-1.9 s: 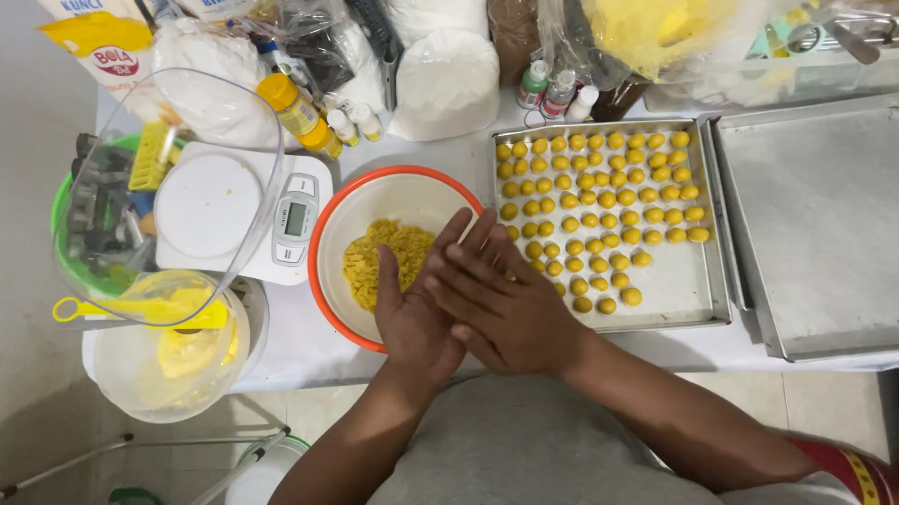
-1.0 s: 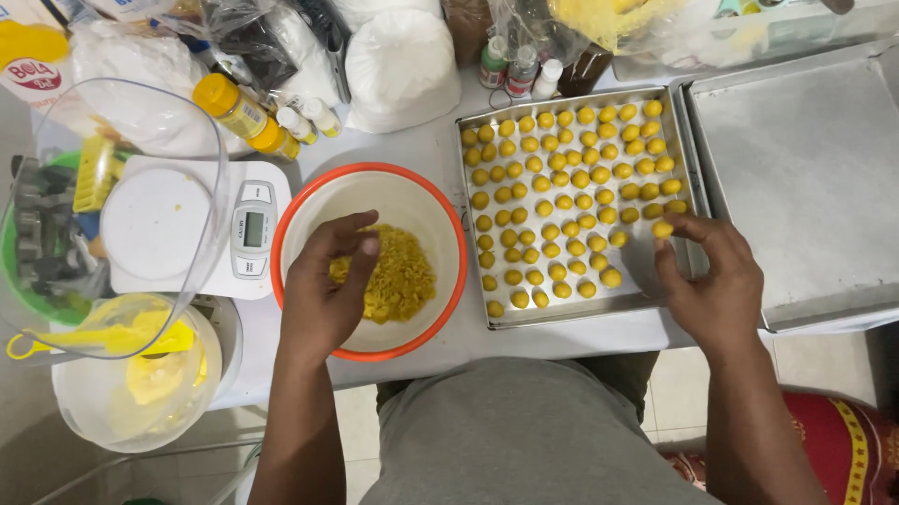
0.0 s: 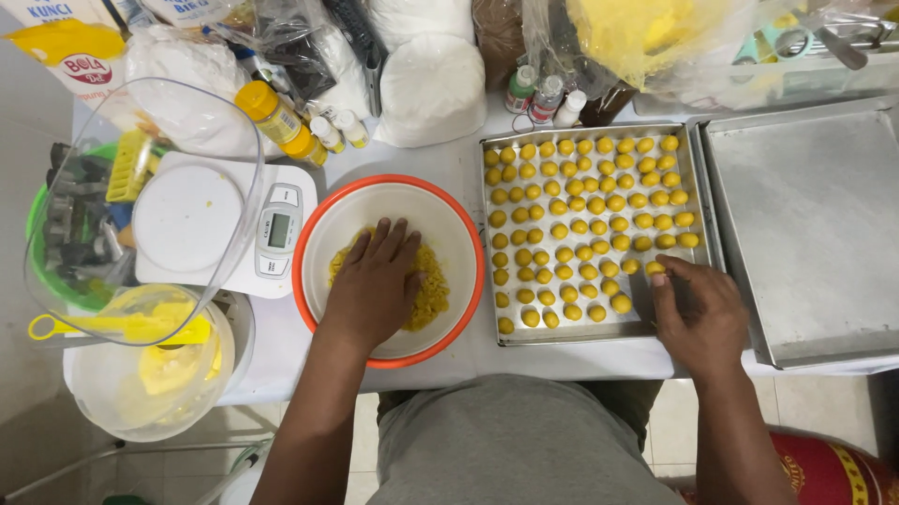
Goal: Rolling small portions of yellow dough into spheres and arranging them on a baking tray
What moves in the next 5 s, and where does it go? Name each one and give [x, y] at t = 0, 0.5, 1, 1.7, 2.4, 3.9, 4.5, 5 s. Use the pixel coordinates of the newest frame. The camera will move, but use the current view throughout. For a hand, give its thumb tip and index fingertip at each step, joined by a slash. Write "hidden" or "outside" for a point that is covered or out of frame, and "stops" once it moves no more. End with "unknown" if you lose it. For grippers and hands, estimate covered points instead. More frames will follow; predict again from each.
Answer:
yellow dough ball: [655, 268] [654, 268] [653, 269] [651, 273] [636, 286] stops
yellow dough ball: hidden hidden hidden hidden hidden [396, 272] [406, 287] [384, 248]
left hand: [416, 272]/[416, 235] [414, 266]/[411, 243] [409, 264]/[407, 251] [408, 261]/[407, 252] [409, 262]/[407, 256] [400, 280]/[399, 260] [419, 295]/[412, 276] [379, 272]/[378, 240]
right hand: [660, 277]/[664, 261] [659, 278]/[661, 261] [659, 278]/[661, 261] [655, 287]/[662, 268] [645, 294]/[643, 283] [406, 306]/[403, 274] [418, 298]/[411, 281] [399, 287]/[389, 249]

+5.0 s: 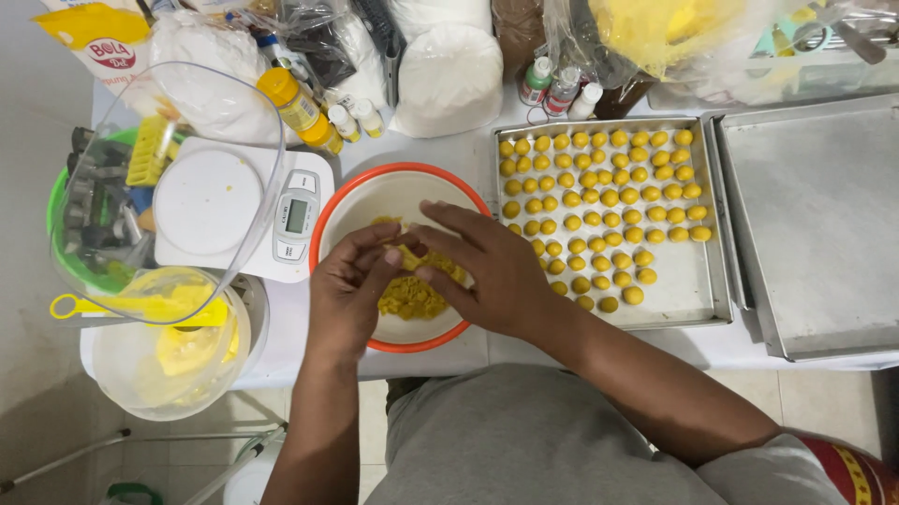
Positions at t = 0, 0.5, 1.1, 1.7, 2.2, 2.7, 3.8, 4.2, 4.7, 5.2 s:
yellow dough ball: [405, 230] hidden hidden hidden hidden [446, 290] [667, 248] [669, 295] [662, 301] hidden
left hand: [399, 254]/[397, 223] [347, 236]/[420, 185] [359, 238]/[437, 192] [381, 234]/[465, 195] [365, 237]/[447, 187] [350, 244]/[436, 185] [420, 230]/[440, 215] [424, 237]/[428, 223] stops
right hand: [420, 269]/[411, 231] [403, 367]/[378, 316] [437, 309]/[413, 259] [439, 309]/[411, 262] [454, 383]/[412, 350] [479, 326]/[450, 285] [662, 257]/[678, 245] [674, 309]/[679, 293] [670, 318]/[673, 295] [617, 334]/[616, 313]

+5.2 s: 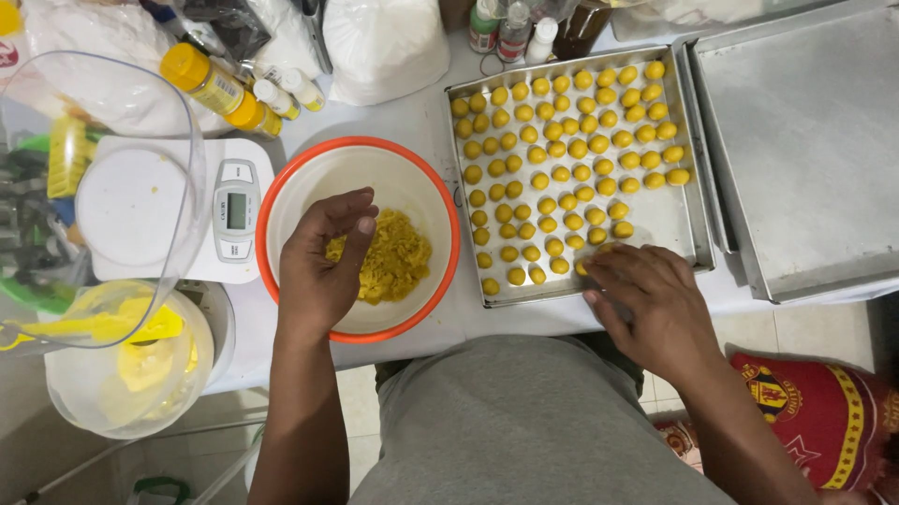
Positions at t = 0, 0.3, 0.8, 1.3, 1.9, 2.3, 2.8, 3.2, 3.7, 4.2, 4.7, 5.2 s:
yellow dough ball: hidden hidden hidden hidden hidden hidden hidden hidden hidden [427, 255] [467, 283] hidden
yellow dough ball: [607, 250] [607, 250] [607, 250] [607, 250] [603, 267] stops
left hand: [370, 223]/[369, 200] [373, 221]/[373, 201] [375, 223]/[374, 204] [372, 221]/[374, 200] [373, 221]/[376, 201] [373, 219]/[370, 200] [393, 268]/[382, 218] [394, 266]/[380, 213] [378, 248]/[381, 225] [442, 264]/[429, 236] [460, 278]/[452, 271] [287, 221]/[373, 162]
right hand: [588, 293]/[586, 272] [575, 299]/[571, 265] [584, 294]/[586, 264] [644, 263]/[643, 248] [619, 283]/[609, 276] [644, 270]/[636, 260] [642, 264]/[633, 257] [640, 259]/[628, 255] [645, 256]/[637, 256] [485, 289]/[475, 262] [452, 287]/[447, 270] [346, 376]/[299, 310]

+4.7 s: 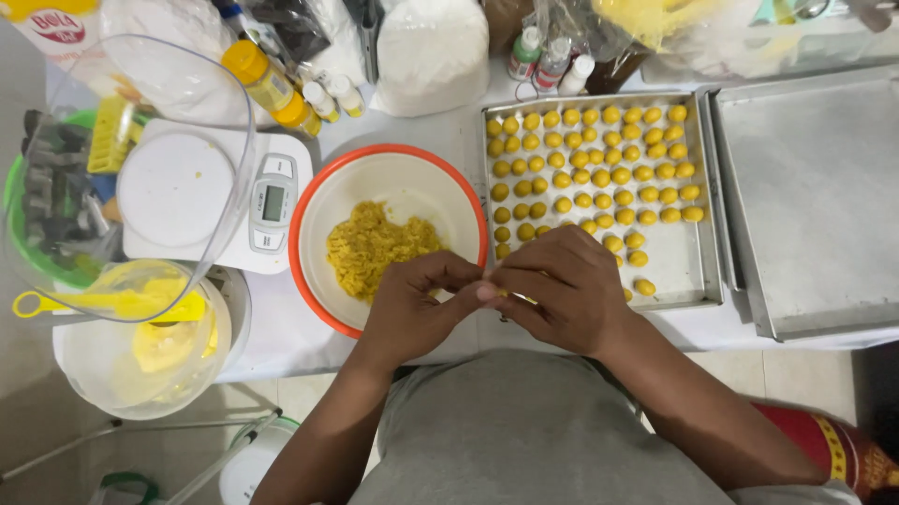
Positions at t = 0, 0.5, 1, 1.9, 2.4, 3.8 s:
yellow dough ball: [501, 292] hidden hidden hidden [428, 274] [676, 232]
left hand: [495, 286]/[486, 280] [338, 216]/[425, 170] [324, 233]/[413, 185] [310, 235]/[383, 163] [329, 215]/[424, 155] [409, 258]/[433, 234]
right hand: [487, 295]/[485, 278] [385, 369]/[347, 300] [414, 287]/[387, 228] [421, 354]/[377, 316] [461, 303]/[425, 257] [673, 245]/[688, 230]

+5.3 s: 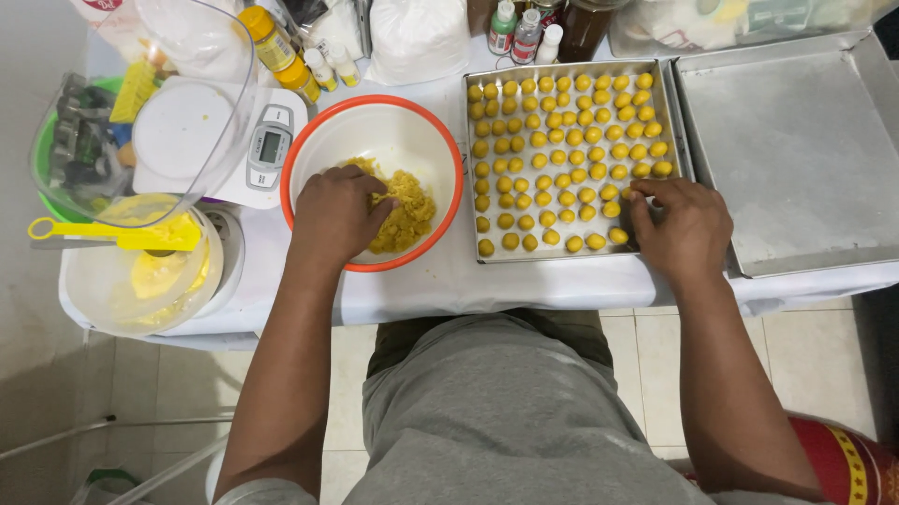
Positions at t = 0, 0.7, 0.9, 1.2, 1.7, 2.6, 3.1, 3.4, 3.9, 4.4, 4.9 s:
left hand: [395, 201]/[383, 194] [393, 211]/[387, 205] [392, 211]/[386, 204] [393, 210]/[395, 201] [365, 211]/[370, 205] [336, 205]/[341, 199] [350, 201]/[353, 193] [328, 190]/[342, 184] [367, 178]/[408, 175] [400, 185]/[410, 177] [399, 189]/[410, 170]

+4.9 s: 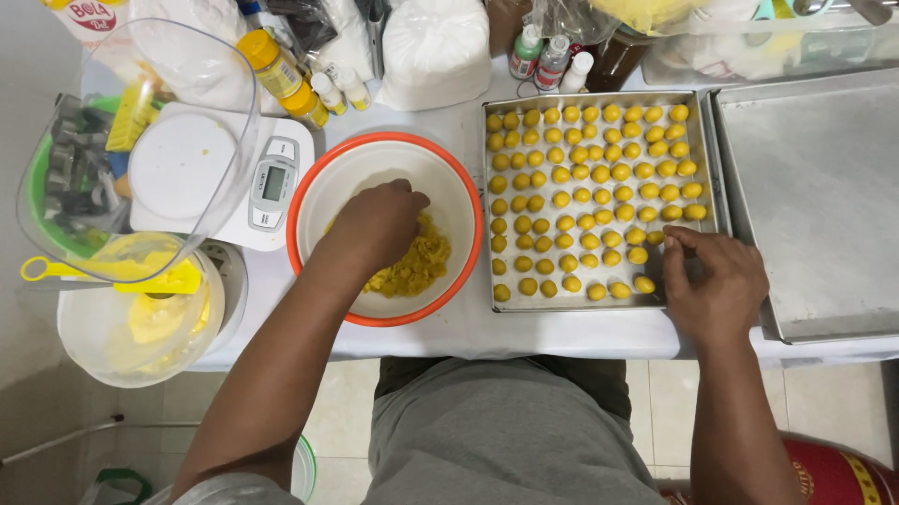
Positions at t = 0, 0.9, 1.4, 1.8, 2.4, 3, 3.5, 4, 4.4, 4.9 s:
yellow dough portion: hidden hidden [394, 204] [409, 251] [444, 263] [436, 267] [435, 254] [459, 268] hidden hidden
left hand: [413, 225]/[424, 202] [401, 211]/[415, 216] [391, 182]/[406, 193] [410, 261]/[424, 234] [450, 279]/[455, 220] [447, 282]/[449, 257] [413, 263]/[421, 242] [422, 255]/[443, 198] [351, 213]/[424, 176] [324, 215]/[409, 166]
right hand: [675, 241]/[670, 231] [672, 241]/[666, 231] [674, 242]/[668, 231] [609, 268]/[606, 244] [451, 284]/[444, 257] [455, 273]/[444, 266] [459, 259]/[441, 247] [445, 268]/[441, 259] [416, 300]/[388, 263] [423, 308]/[403, 248]

